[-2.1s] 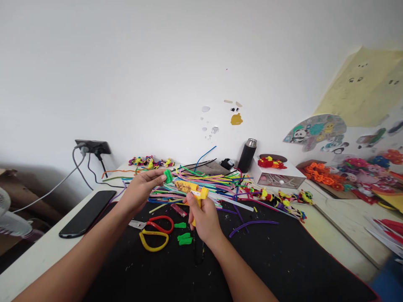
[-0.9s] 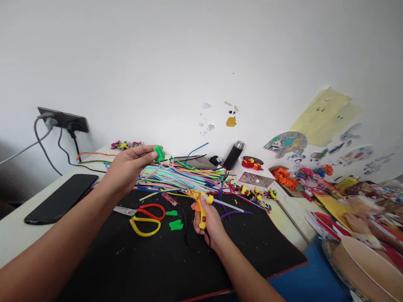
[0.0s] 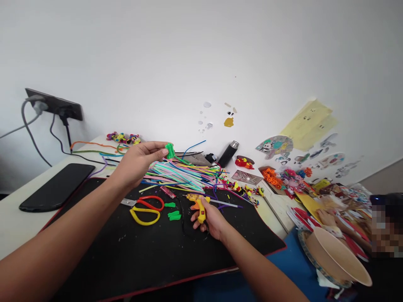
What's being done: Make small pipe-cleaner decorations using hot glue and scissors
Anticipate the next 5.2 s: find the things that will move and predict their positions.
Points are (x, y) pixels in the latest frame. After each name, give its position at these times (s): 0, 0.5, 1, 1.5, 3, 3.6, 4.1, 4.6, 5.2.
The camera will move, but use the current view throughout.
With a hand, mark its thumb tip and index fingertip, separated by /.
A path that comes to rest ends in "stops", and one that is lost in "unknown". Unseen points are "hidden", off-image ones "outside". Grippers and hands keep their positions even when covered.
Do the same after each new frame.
yellow hot glue gun: (200, 205) (199, 208) (197, 209) (197, 223) stops
green pipe-cleaner decoration: (169, 151) (169, 150) (169, 151) (170, 152) (168, 159) (175, 168) (178, 171) stops
folded green pipe-cleaner piece: (170, 205) (170, 205) (170, 205) (169, 205) (174, 173) (180, 173) (180, 173) hidden hidden
left hand: (171, 151)/(170, 147) (173, 151)/(171, 148) (172, 151)/(170, 148) (172, 152)/(171, 148) (170, 159)/(167, 157) (179, 169)/(175, 167) (181, 172)/(177, 169) (181, 172)/(179, 171) (183, 174)/(180, 172)
right hand: (202, 195)/(191, 208) (197, 204)/(204, 227) (197, 211)/(203, 224) (174, 206)/(174, 206) (175, 174)/(174, 176) (181, 173)/(182, 178) stops

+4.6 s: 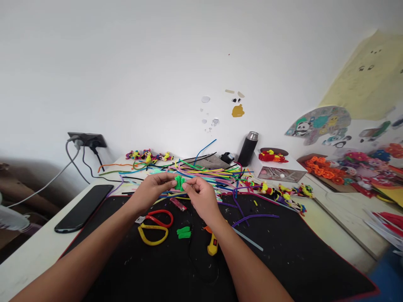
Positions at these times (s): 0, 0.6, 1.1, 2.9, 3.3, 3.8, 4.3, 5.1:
left hand: (180, 182)/(181, 180) (181, 184)/(182, 181) (181, 183)/(184, 181) (186, 188)/(188, 179) (185, 186)/(187, 175) (187, 189)/(188, 176) stops
right hand: (184, 184)/(185, 188) (183, 185)/(186, 189) (183, 184)/(186, 189) (182, 183)/(187, 187) (188, 178)/(187, 180) (186, 179)/(184, 181) stops

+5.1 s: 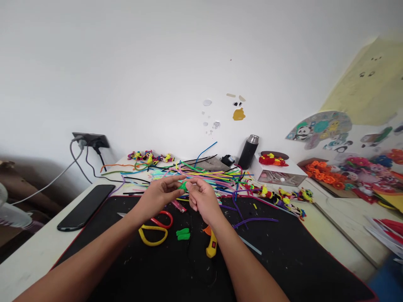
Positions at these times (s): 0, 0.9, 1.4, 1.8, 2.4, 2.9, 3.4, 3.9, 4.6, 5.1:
left hand: (188, 191)/(189, 179) (183, 188)/(189, 182) (180, 181)/(181, 172) (182, 183)/(180, 176) (179, 185)/(180, 175) (177, 188)/(179, 179) (177, 190)/(177, 181) (179, 189)/(178, 185) stops
right hand: (187, 181)/(186, 184) (187, 182)/(184, 183) (191, 178)/(188, 180) (184, 185)/(185, 178) (183, 188)/(183, 182) stops

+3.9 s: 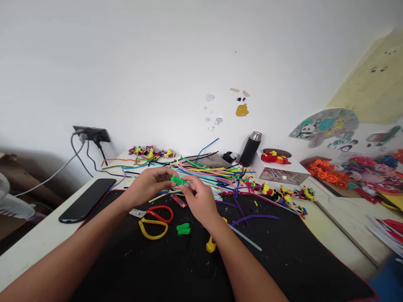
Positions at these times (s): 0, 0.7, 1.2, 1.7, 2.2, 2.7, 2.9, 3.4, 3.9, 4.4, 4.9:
right hand: (181, 185)/(179, 181) (182, 184)/(181, 180) (182, 184)/(181, 179) (182, 183)/(184, 176) (182, 184)/(184, 179) (183, 184)/(185, 178) (183, 183)/(185, 180) (184, 182)/(185, 179) (184, 186)/(186, 180) (188, 184)/(189, 182) (188, 185)/(189, 182)

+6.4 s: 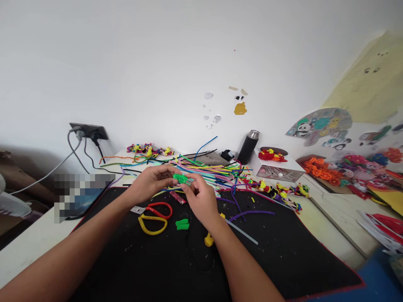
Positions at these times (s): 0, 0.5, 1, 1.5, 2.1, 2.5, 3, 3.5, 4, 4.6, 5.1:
green pipe-cleaner decoration: (181, 179) (180, 179) (184, 175) (181, 176) (181, 177) (181, 177) (181, 179) (168, 167) (170, 169) (171, 169) (174, 173)
folded green pipe-cleaner piece: (182, 221) (182, 221) (182, 221) (182, 221) (182, 221) (182, 221) (182, 221) (182, 221) (181, 222) (179, 217) (179, 190)
left hand: (180, 181)/(180, 177) (182, 183)/(180, 180) (180, 176)/(182, 170) (180, 175)/(181, 172) (181, 177)/(181, 175) (180, 176)/(179, 176) (181, 177)/(181, 179) (168, 165)/(166, 168) (169, 166)/(168, 169) (170, 166)/(168, 171) (173, 170)/(172, 171)
right hand: (183, 183)/(184, 177) (183, 183)/(183, 181) (190, 175)/(189, 185) (185, 178)/(186, 184) (182, 182)/(185, 183) (180, 184)/(183, 183) (180, 184)/(183, 185) (174, 211)/(176, 214) (183, 218)/(185, 222) (183, 214)/(184, 219) (182, 189)/(183, 192)

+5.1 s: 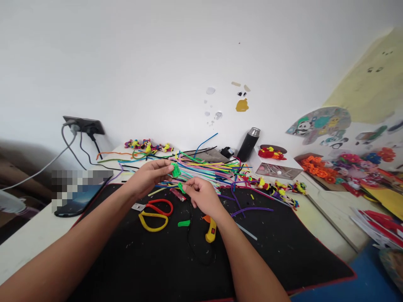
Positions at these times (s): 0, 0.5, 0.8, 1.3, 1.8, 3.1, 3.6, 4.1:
yellow hot glue gun: (211, 229) (211, 229) (211, 229) (211, 217) (211, 217) (199, 172) (203, 161) (206, 169)
green pipe-cleaner decoration: (176, 170) (178, 172) (178, 172) (173, 168) (168, 167) (173, 166) (171, 163) (176, 167)
folded green pipe-cleaner piece: (181, 187) (177, 205) (179, 209) stops
left hand: (175, 167)/(174, 169) (176, 170)/(177, 170) (176, 169)/(176, 170) (170, 165)/(172, 168) (165, 164)/(168, 167) (171, 163)/(173, 165) (170, 160)/(171, 163) (175, 165)/(175, 166)
right hand: (183, 187)/(185, 190) (180, 203)/(179, 206) (181, 192)/(180, 196) (210, 221)/(218, 230) (209, 224)/(218, 232) (197, 177)/(195, 180) (203, 164)/(198, 169) (205, 167)/(196, 172)

